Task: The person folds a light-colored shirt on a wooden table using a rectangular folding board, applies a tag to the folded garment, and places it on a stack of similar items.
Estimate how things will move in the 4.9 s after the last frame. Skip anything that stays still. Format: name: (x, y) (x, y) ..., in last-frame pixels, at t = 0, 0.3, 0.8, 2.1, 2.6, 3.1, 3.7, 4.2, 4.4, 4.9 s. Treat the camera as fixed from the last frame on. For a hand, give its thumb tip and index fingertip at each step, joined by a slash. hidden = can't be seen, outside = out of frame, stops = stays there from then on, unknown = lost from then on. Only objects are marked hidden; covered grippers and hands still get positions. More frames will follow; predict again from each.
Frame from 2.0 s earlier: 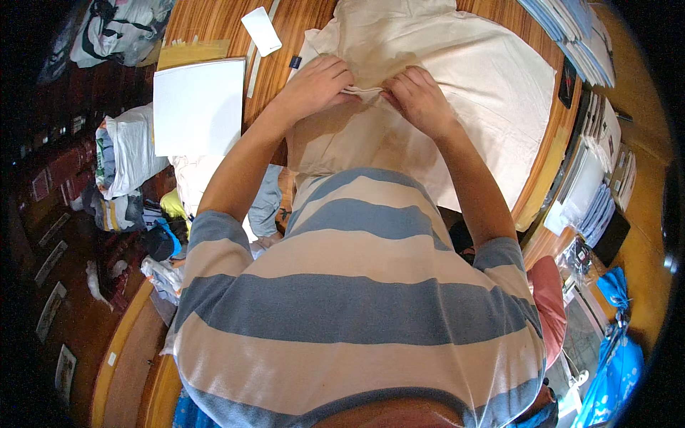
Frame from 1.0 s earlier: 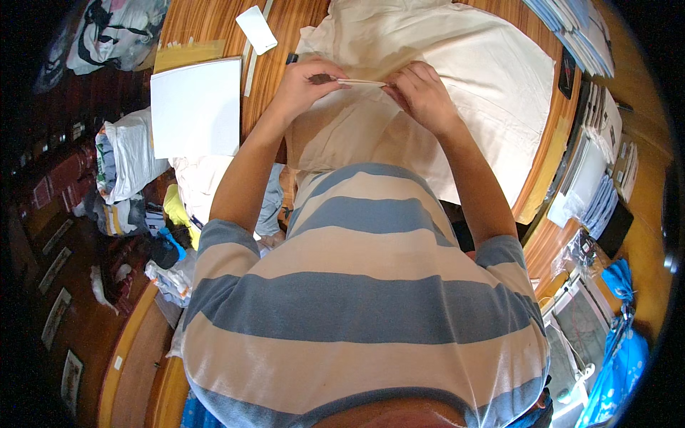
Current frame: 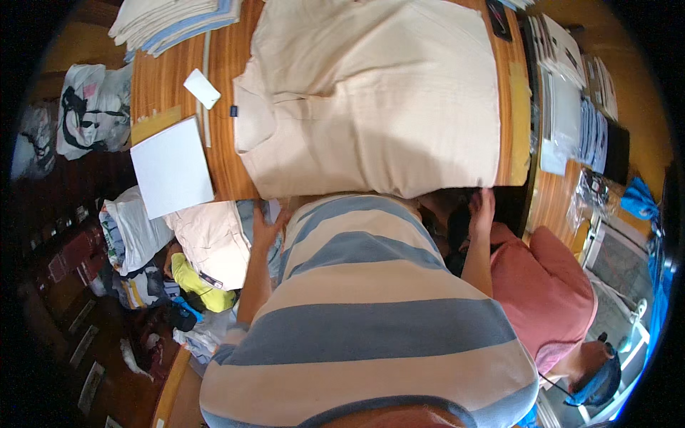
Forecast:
cream long-sleeved shirt: (369, 102) (367, 105) (370, 114) (388, 98) (379, 103) outside (353, 111) (345, 98) (350, 99) (377, 97)
left hand: (286, 205)/(278, 197) (288, 205)/(281, 202) (163, 10)/(190, 9) (257, 191)/(258, 184) unknown
right hand: (478, 187)/(476, 185) (475, 190)/(469, 186) (562, 100)/(548, 91) (489, 165)/(486, 162) (615, 88)/(610, 78) unknown

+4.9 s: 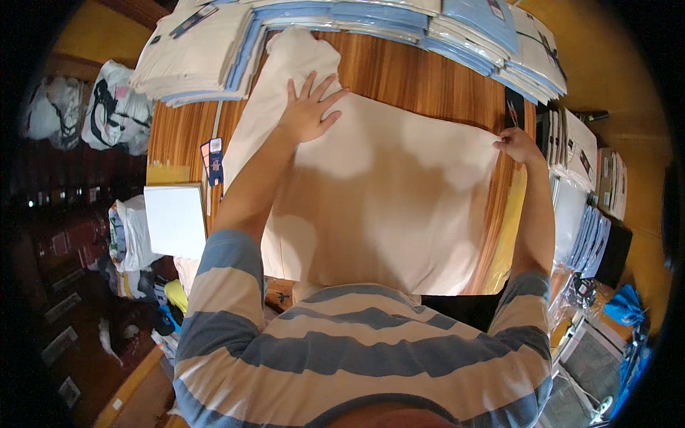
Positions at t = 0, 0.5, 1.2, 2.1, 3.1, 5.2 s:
cream long-sleeved shirt: (369, 193) (375, 184) (348, 191) (312, 168) (314, 219) (314, 219)
white rectangular folding board: (174, 219) (174, 219) (174, 219) (181, 212) (402, 213) (287, 192)
left hand: (337, 113)/(345, 91) (339, 96)/(349, 77) (250, 243)/(236, 222) (273, 257)/(268, 253) (324, 208)/(321, 187) (255, 244)/(248, 226)
right hand: (494, 146)/(498, 140) (457, 114)/(476, 97) (448, 249)/(472, 230) (202, 245)/(188, 223) (440, 225)/(440, 220) (334, 196)/(350, 208)

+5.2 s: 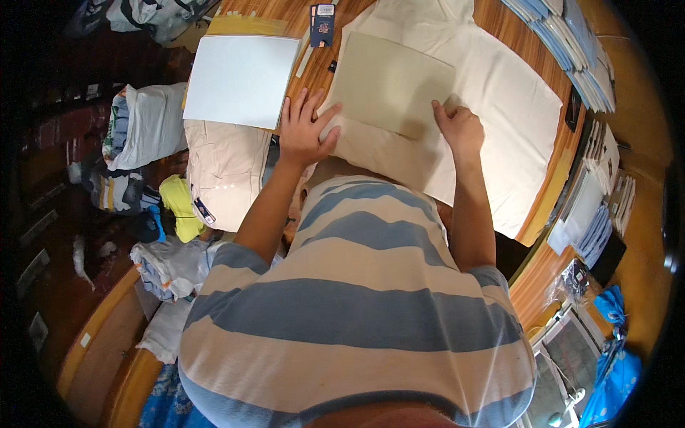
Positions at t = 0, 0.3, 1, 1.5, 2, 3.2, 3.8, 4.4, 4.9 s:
cream long-sleeved shirt: (449, 112) (449, 112) (447, 127) (459, 108) (463, 97) (483, 92) (442, 85) (463, 121) (449, 110)
white rectangular folding board: (393, 86) (381, 51) stops
left hand: (340, 127)/(341, 103) (329, 185)/(327, 173) (328, 174)/(326, 172) (375, 47)/(359, 41) (445, 79)/(451, 65) (413, 74)/(415, 54) (353, 106)/(337, 64) (320, 102)/(331, 81) (351, 94)/(361, 65)
right hand: (442, 106)/(449, 122) (450, 212)/(448, 226) (510, 241)/(506, 232) (549, 175)/(545, 172) (446, 81)/(451, 77) (523, 134)/(531, 130) outside (508, 205)/(524, 194) (486, 30)/(493, 30)

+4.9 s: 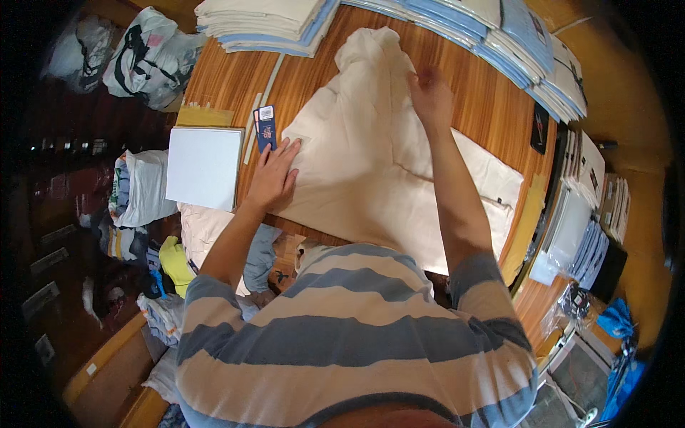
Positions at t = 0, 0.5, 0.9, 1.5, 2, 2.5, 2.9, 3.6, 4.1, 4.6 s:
cream long-sleeved shirt: (385, 171) (376, 174) (404, 189) (400, 181) (385, 168) (400, 187) (376, 176) (392, 185) (399, 189) (400, 190)
left hand: (295, 171)/(299, 143) (287, 174)/(294, 151) (283, 163)/(295, 145) (333, 195)/(345, 161) (295, 199)/(296, 156) (295, 196)/(295, 148) (300, 191)/(296, 144) (280, 192)/(301, 160) (264, 196)/(290, 173) (267, 195)/(289, 173)
right hand: (413, 76)/(425, 71) (396, 52)/(400, 48) (492, 223)/(509, 213) (505, 197)/(515, 189) (360, 30)/(374, 41) (433, 72)/(434, 72) (409, 24)/(405, 28) (460, 233)/(467, 222) (455, 238)/(460, 234) (457, 252)/(459, 234)

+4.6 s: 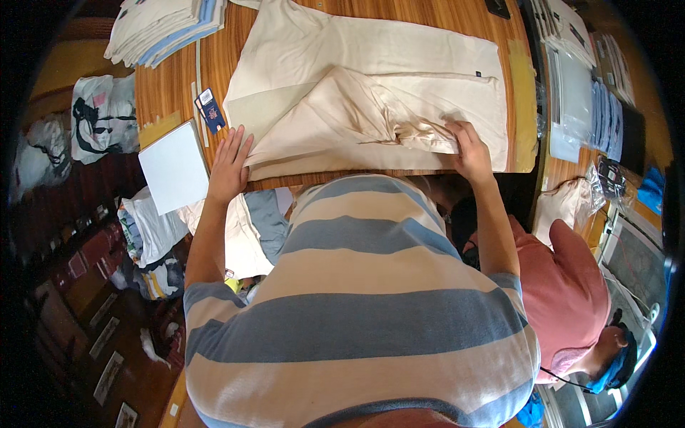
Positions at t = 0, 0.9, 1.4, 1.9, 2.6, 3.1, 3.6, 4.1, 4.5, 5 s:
cream long-sleeved shirt: (364, 102) (363, 101) (353, 100) (356, 105) (338, 133) (315, 137) (361, 135) (370, 132) (369, 133) (368, 127)
left hand: (242, 165)/(251, 135) (286, 156)/(291, 124) (235, 154)/(235, 125) (261, 55)/(250, 72) (259, 151)/(247, 122) (275, 162)/(257, 116) (330, 150)/(318, 131) (330, 159)/(318, 136) (321, 163)/(322, 145) (308, 127)/(303, 96)
right hand: (457, 146)/(450, 125) (446, 158)/(449, 130) (488, 132)/(492, 115) (496, 66)/(496, 61) (408, 40)/(402, 23) (344, 179)/(359, 165) (425, 206)/(431, 204) (477, 157)/(477, 146) (483, 167)/(483, 157) (472, 105)/(484, 86)

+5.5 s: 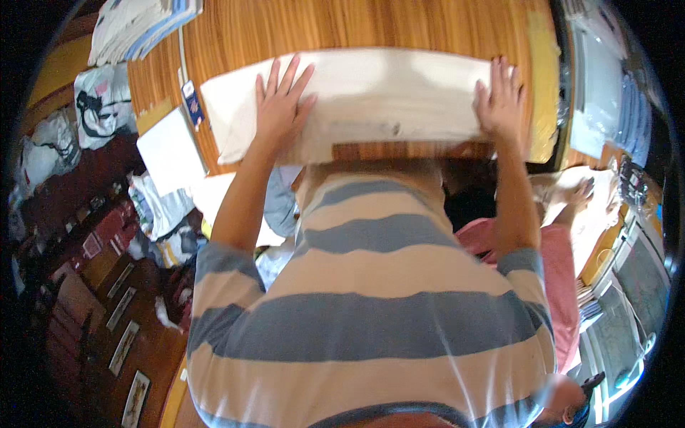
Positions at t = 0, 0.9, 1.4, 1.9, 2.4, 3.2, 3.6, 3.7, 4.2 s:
cream long-sleeved shirt: (359, 98) (310, 128) (329, 101) (343, 94) (354, 92) (382, 43) (373, 42) (373, 41) (349, 26)
left hand: (310, 97)/(310, 66) (261, 165)/(270, 115) (257, 111)/(253, 98) (253, 96)/(241, 92) (300, 105)/(285, 80) (341, 4)/outside (430, 155)/(448, 133) (434, 159)/(444, 137) (353, 52)/(340, 35)
right hand: (480, 80)/(495, 59) (346, 216)/(362, 200) (440, 100)/(425, 93) (415, 48)/(425, 47) (418, 63)/(421, 48) (472, 126)/(479, 107) (458, 153)/(459, 125) (457, 155)/(457, 131) (401, 21)/(406, 13)

